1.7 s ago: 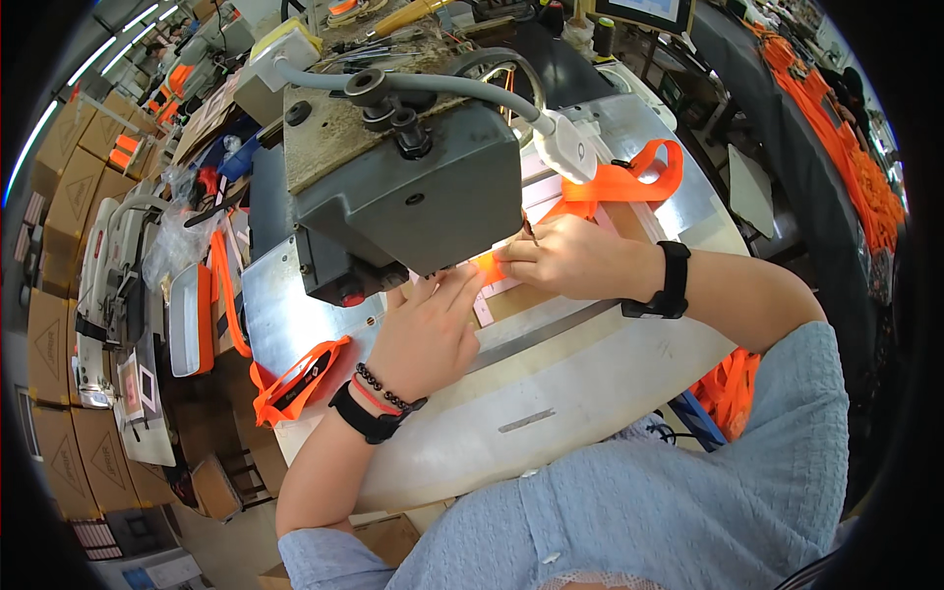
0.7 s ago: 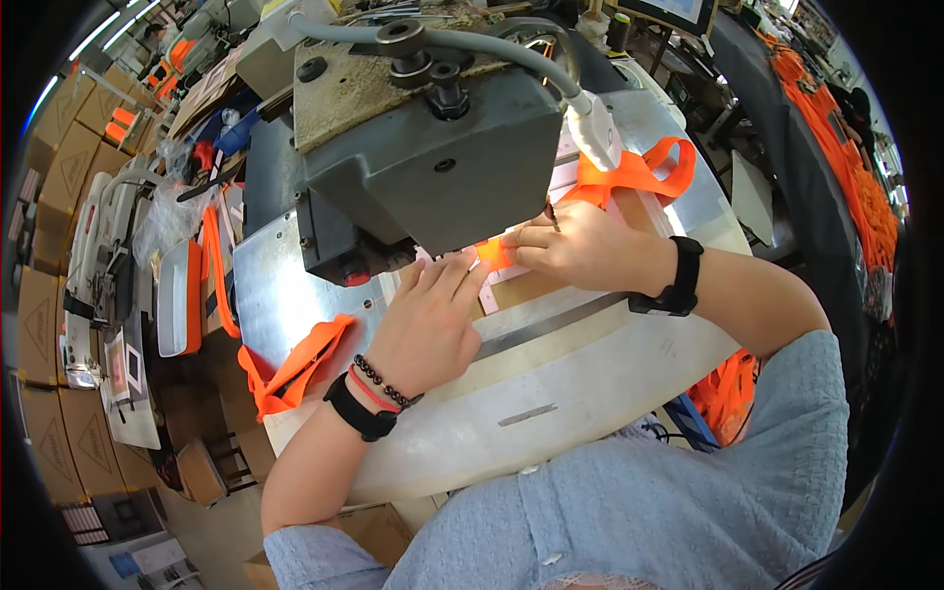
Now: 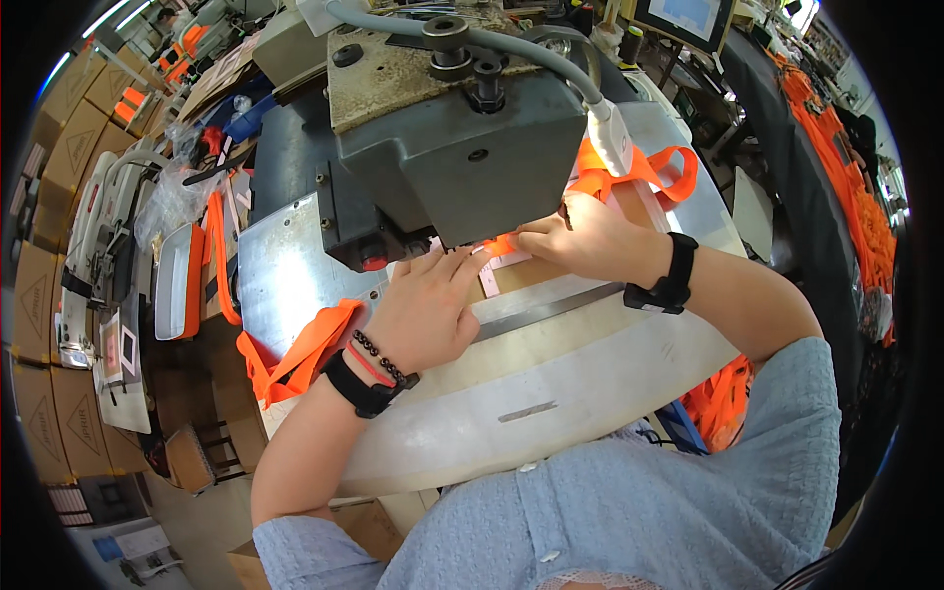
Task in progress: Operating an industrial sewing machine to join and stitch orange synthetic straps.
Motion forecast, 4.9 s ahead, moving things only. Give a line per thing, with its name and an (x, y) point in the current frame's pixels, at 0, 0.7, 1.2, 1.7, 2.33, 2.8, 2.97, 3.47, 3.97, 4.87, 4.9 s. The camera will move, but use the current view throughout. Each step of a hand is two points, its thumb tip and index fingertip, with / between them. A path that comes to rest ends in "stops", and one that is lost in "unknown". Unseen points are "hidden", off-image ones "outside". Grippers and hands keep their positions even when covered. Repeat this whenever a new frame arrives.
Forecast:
orange webbing strap: (627, 171) (628, 158) (627, 169) (520, 372) (334, 422) (260, 349) (265, 340) hidden hidden hidden hidden
orange webbing strap: hidden hidden hidden hidden hidden hidden hidden hidden (752, 384) (795, 368) (806, 368)
orange webbing strap: (295, 357) (295, 357) (295, 357) (295, 357) (312, 348) (254, 309) (268, 300) (252, 338) stops
small metal thread snips: (565, 215) (552, 207) hidden hidden hidden hidden hidden hidden hidden (810, 323) (820, 320)
left hand: (459, 311)/(481, 252) (455, 298)/(468, 244) (536, 388)/(551, 336) (468, 331)/(485, 321) (284, 368)/(292, 345) (222, 334)/(221, 327) (244, 332)/(232, 320) (413, 420)/(412, 374) (480, 373)/(487, 343) (554, 391)/(568, 357) (569, 388)/(586, 354)
right hand: (540, 250)/(537, 245) (539, 240)/(521, 231) (569, 240)/(532, 227) (531, 346)/(501, 327) (535, 282)/(492, 234) (563, 273)/(498, 237) (606, 280)/(556, 240) (800, 321)/(794, 286) (751, 397)/(750, 392) (801, 364)/(806, 335) (811, 363)/(816, 330)

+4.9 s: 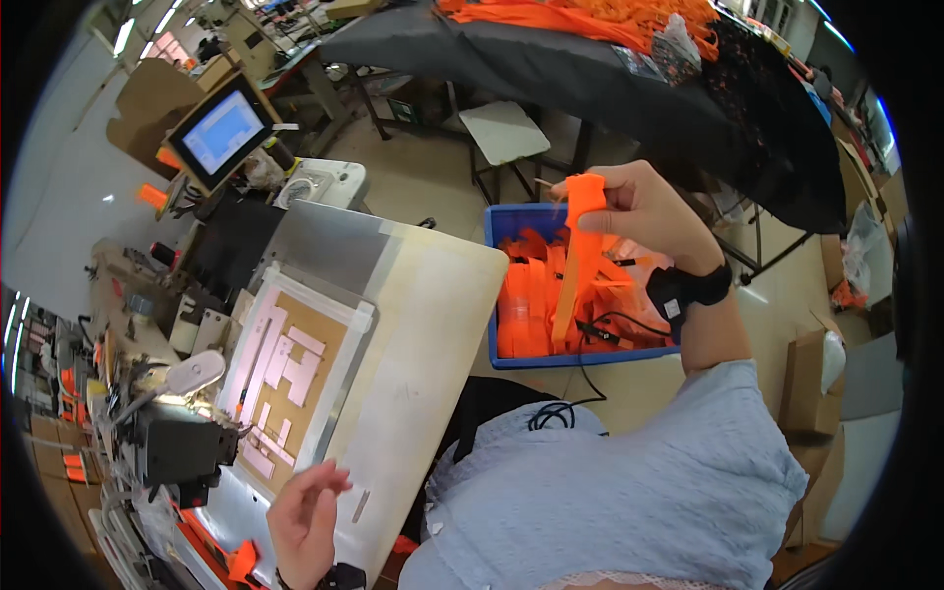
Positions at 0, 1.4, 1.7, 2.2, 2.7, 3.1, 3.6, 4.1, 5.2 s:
orange webbing strap: (584, 236) (344, 447) (333, 438) (347, 401) (380, 427) (360, 437) (377, 429) (365, 431) (368, 418)
small metal thread snips: (546, 184) hidden hidden hidden hidden hidden hidden (277, 375) (289, 364)
left hand: (325, 491)/(325, 461) (296, 540)/(292, 525) (297, 527)/(299, 513) (306, 476)/(307, 469) (355, 476)/(353, 450) (313, 429)/(282, 395) (297, 433)/(319, 437) (276, 457)/(278, 460) (324, 444)/(282, 426)
right hand: (581, 228)/(557, 194) (388, 296)/(355, 292) (382, 298)/(337, 283) (390, 304)/(384, 297) (330, 365)/(351, 365) (308, 414)/(329, 406) (329, 385)/(322, 377) (289, 401)/(300, 385) (298, 392)/(308, 377)

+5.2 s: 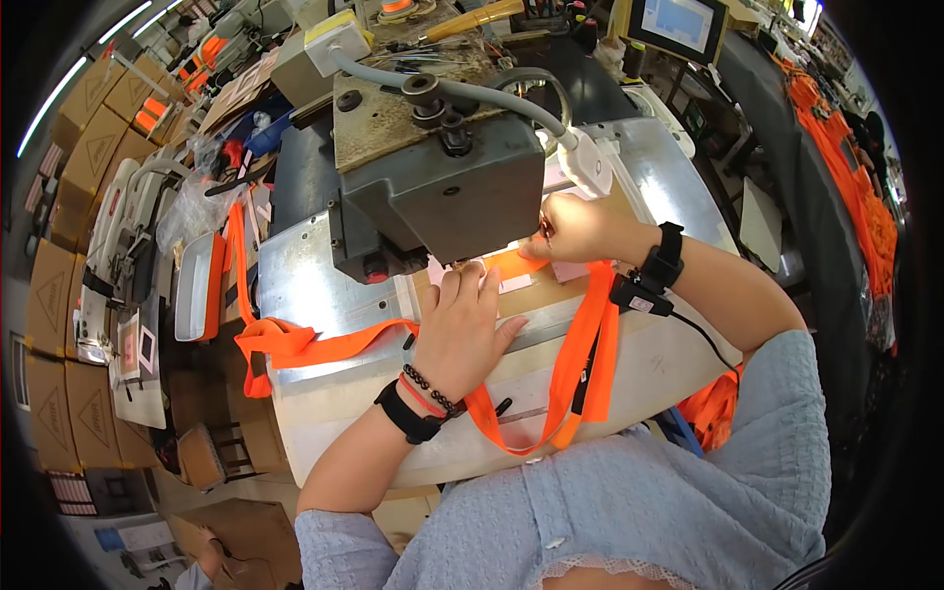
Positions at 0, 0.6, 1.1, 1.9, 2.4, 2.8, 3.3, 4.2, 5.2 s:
orange webbing strap: (578, 339) (577, 352) (583, 344) (614, 278) (605, 235) (572, 241) (628, 228) (669, 242) (674, 242)
left hand: (517, 322)/(491, 270) (504, 319)/(498, 279) (483, 309)/(498, 275) (468, 321)/(490, 277) (473, 309)/(496, 278) (474, 316)/(495, 278) (475, 318)/(497, 279) (469, 319)/(495, 278) (460, 318)/(484, 280)
right hand: (528, 255)/(547, 251) (545, 257)/(548, 235) (609, 385)/(600, 366) (495, 367)/(485, 348) (631, 231)/(615, 224) (593, 255)/(559, 223) (675, 207)/(671, 200) (811, 133)/(789, 131) (830, 207)/(822, 201)

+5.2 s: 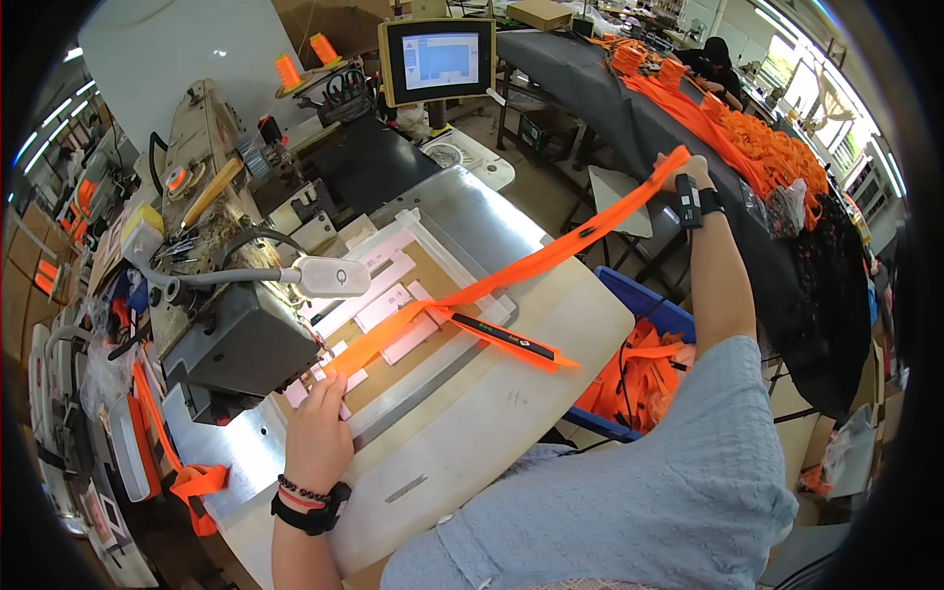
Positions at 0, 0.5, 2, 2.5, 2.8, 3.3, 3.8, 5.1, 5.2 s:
orange webbing strap: (509, 276) (466, 295) (483, 277) (464, 316) (459, 315) (461, 292) (443, 275) (467, 265) (465, 267)
left hand: (333, 420)/(341, 380) (337, 418)/(345, 378) (359, 407)/(359, 374) (353, 412)/(354, 371) (352, 415)/(355, 373) (350, 415)/(350, 375) (352, 413)/(352, 372) (352, 429)/(353, 382) (352, 430)/(352, 383)
right hand: (680, 155)/(670, 154) (612, 159)/(612, 193) (687, 68)/(683, 56) (525, 287)/(506, 266) (498, 308)/(463, 290) (511, 297)/(497, 270) (425, 307)/(432, 292) (378, 355)/(375, 338) (373, 354)/(384, 342)

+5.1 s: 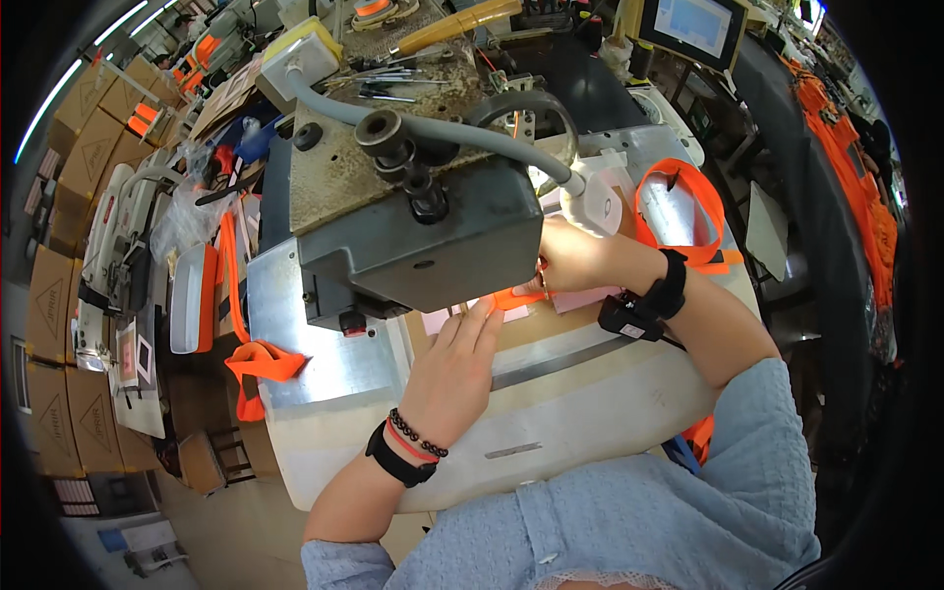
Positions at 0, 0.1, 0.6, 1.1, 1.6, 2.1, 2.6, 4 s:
orange webbing strap: (656, 236) (656, 237) (657, 234) (656, 242) (656, 245) (653, 247) (655, 239) (635, 250)
small metal thread snips: (541, 276) (542, 278) (542, 274) (545, 278) (531, 272) (522, 268) (510, 262) hidden
left hand: (471, 363)/(496, 313) (471, 364)/(493, 313) (469, 363)/(493, 316) (453, 348)/(473, 314) (463, 347)/(485, 301) (461, 348)/(486, 300) (461, 348)/(485, 300) (503, 337)/(513, 289)
right hand: (522, 289)/(524, 269) (519, 286)/(535, 277) (515, 281)/(530, 273) (511, 284)/(532, 284) (501, 290)/(523, 279) (501, 293)/(528, 278) (516, 302)/(522, 277) (724, 271)/(732, 260)

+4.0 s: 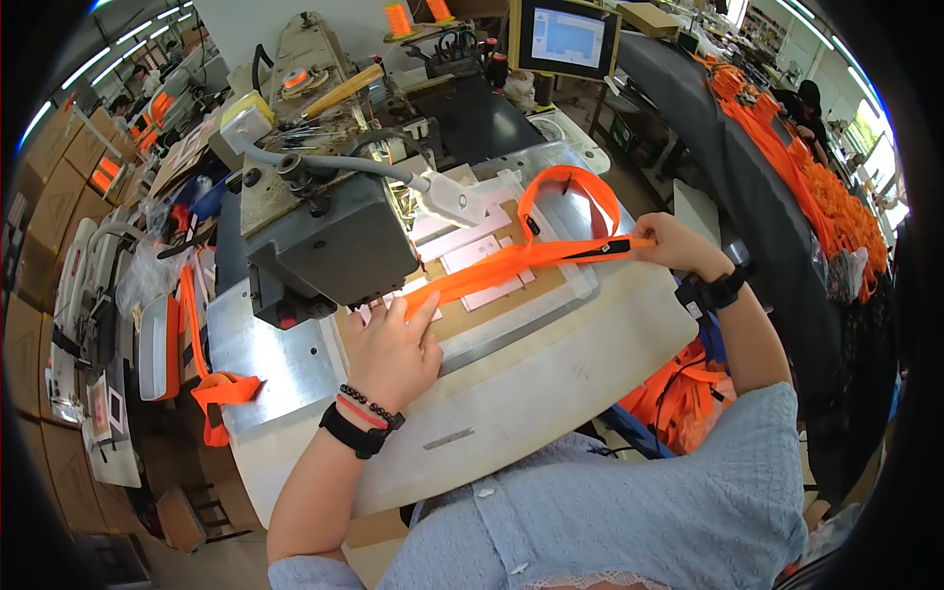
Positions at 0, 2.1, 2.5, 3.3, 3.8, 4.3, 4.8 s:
orange webbing strap: (538, 251) (541, 235) (542, 235) (540, 239) (534, 193) (531, 249) (510, 232)
left hand: (428, 343)/(431, 300) (410, 371)/(410, 320) (409, 371)/(412, 314) (390, 363)/(400, 311) (394, 364)/(404, 323) (403, 360)/(409, 312) (419, 352)/(423, 302)
right hand: (636, 256)/(643, 244) (431, 304)/(446, 293) (429, 306)/(443, 294) (424, 307)/(445, 294) (469, 257)/(470, 235) (604, 293)/(609, 275) (498, 294)/(503, 275)

